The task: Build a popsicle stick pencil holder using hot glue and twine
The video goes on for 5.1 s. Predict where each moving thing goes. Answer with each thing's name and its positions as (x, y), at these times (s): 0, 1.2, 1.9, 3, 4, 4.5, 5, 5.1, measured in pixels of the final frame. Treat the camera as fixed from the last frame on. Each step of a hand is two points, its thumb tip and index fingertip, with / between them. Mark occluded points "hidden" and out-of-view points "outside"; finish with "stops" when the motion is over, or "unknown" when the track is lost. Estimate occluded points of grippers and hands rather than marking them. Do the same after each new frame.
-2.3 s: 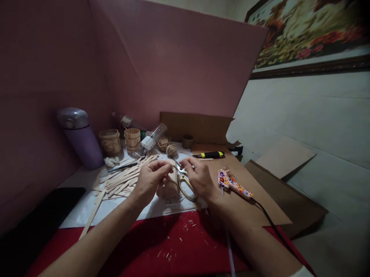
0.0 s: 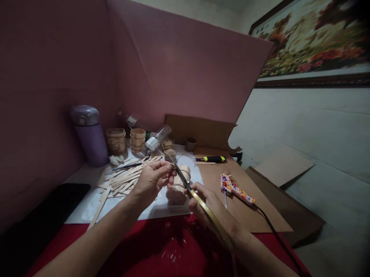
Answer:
gold-handled scissors: (194, 195) (190, 196) (209, 182) (196, 200) (194, 201) (208, 183) (196, 178) (194, 181)
left hand: (177, 166)/(173, 169) (177, 165)/(172, 169) (177, 166)/(173, 169) (180, 168)/(174, 171) (179, 168)/(175, 170) (180, 171)/(173, 168) (179, 186)/(186, 185) (176, 182)/(184, 182)
right hand: (188, 199)/(186, 197) (174, 200)/(184, 198) (203, 177)/(204, 186) (190, 198)/(188, 203) (185, 194)/(185, 202) (196, 184)/(201, 185) (198, 183)/(196, 183) (195, 184)/(195, 184)

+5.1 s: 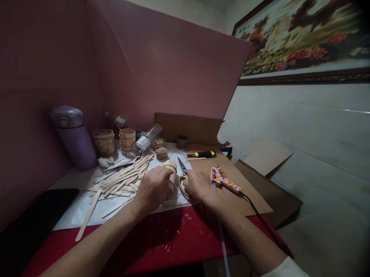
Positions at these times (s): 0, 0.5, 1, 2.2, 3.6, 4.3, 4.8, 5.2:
floral hot glue gun: (223, 179) (223, 179) (219, 178) (220, 176) (184, 167) stops
popsicle stick pencil holder with twine bands: (169, 177) (169, 177) (169, 177) (173, 166) (155, 161) (158, 163) stops
left hand: (167, 179)/(175, 178) (164, 175)/(167, 169) (153, 169)/(154, 170) (170, 166)/(165, 161) (157, 157)/(163, 159) unknown
right hand: (187, 180)/(186, 180) (206, 165)/(204, 167) (214, 165)/(215, 169) (221, 181)/(219, 178) (181, 178)/(190, 190) (184, 175)/(190, 194) stops

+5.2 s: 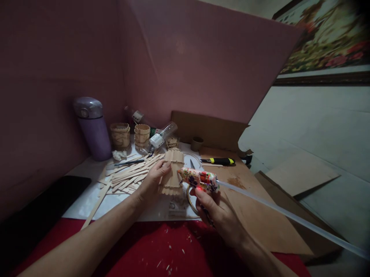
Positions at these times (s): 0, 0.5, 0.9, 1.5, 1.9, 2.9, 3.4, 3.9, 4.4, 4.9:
floral hot glue gun: (201, 181) (201, 180) (201, 181) (202, 179) (201, 180) (203, 179) (208, 175) (230, 180) (231, 190) (231, 190)
popsicle stick pencil holder with twine bands: (172, 173) (172, 173) (173, 173) (173, 174) (172, 173) (173, 172) (171, 170) (153, 154) stops
left hand: (174, 163)/(177, 161) (174, 163)/(177, 161) (175, 165)/(177, 160) (175, 163)/(178, 163) (174, 162)/(179, 162) (173, 161)/(180, 162) (169, 159)/(178, 162) (146, 145)/(154, 141) stops
right hand: (196, 187)/(203, 210) (196, 187)/(202, 209) (196, 188)/(200, 208) (197, 186)/(202, 210) (197, 186)/(202, 213) (197, 185)/(202, 210) (203, 181)/(204, 206) (232, 185)/(229, 186) (181, 178)/(179, 181) (168, 179)/(168, 178)

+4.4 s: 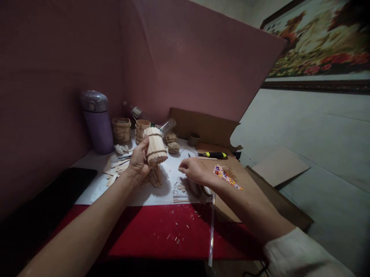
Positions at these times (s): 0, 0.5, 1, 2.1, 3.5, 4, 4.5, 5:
popsicle stick pencil holder with twine bands: (155, 146) (156, 147) (167, 156) (175, 165) (176, 163) (176, 163) (175, 162) (175, 159)
tiny wooden chip: hidden hidden (185, 155) (180, 154) (179, 159) stops
left hand: (150, 138)/(156, 134) (150, 138)/(157, 135) (165, 146)/(172, 147) (176, 155)/(183, 158) (177, 155)/(182, 156) (177, 154)/(182, 156) (177, 153)/(181, 151) (175, 152)/(181, 151)
right hand: (182, 169)/(180, 171) (169, 171)/(169, 169) (184, 157)/(188, 158) (181, 155)/(184, 158) (185, 158)/(179, 162) (188, 161)/(179, 157) (191, 162)/(180, 156) (192, 164)/(180, 154)

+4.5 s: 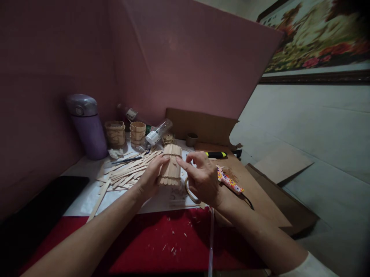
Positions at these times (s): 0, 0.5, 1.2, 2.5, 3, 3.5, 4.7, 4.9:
popsicle stick pencil holder with twine bands: (171, 165) (170, 163) (171, 165) (164, 159) (169, 163) (172, 167) stops
left hand: (172, 157)/(176, 153) (170, 156)/(177, 153) (171, 158)/(177, 153) (167, 154)/(166, 152) (173, 158)/(173, 155) (175, 160)/(177, 158) (177, 166)/(177, 156) (177, 165)/(178, 156)
right hand: (187, 166)/(175, 160) (187, 167)/(175, 157) (183, 169)/(170, 160) (182, 171)/(183, 173) (183, 158)/(186, 163) (178, 157)/(184, 163) stops

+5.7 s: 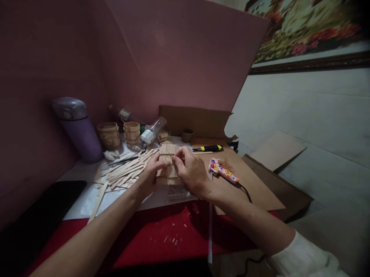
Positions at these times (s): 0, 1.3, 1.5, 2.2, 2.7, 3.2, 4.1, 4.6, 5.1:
floral hot glue gun: (221, 170) (221, 170) (222, 169) (223, 163) (210, 170) (206, 170) (198, 169) stops
popsicle stick pencil holder with twine bands: (168, 165) (157, 155) (159, 156) (157, 155) (169, 163) (170, 165) stops
left hand: (172, 162)/(172, 152) (158, 152)/(158, 147) (159, 153)/(160, 147) (157, 153)/(159, 146) (169, 162)/(173, 151) (172, 164)/(176, 152) stops
right hand: (174, 156)/(175, 159) (177, 168)/(174, 170) (197, 159)/(193, 162) (220, 166)/(220, 167) (205, 178)/(216, 192) unknown

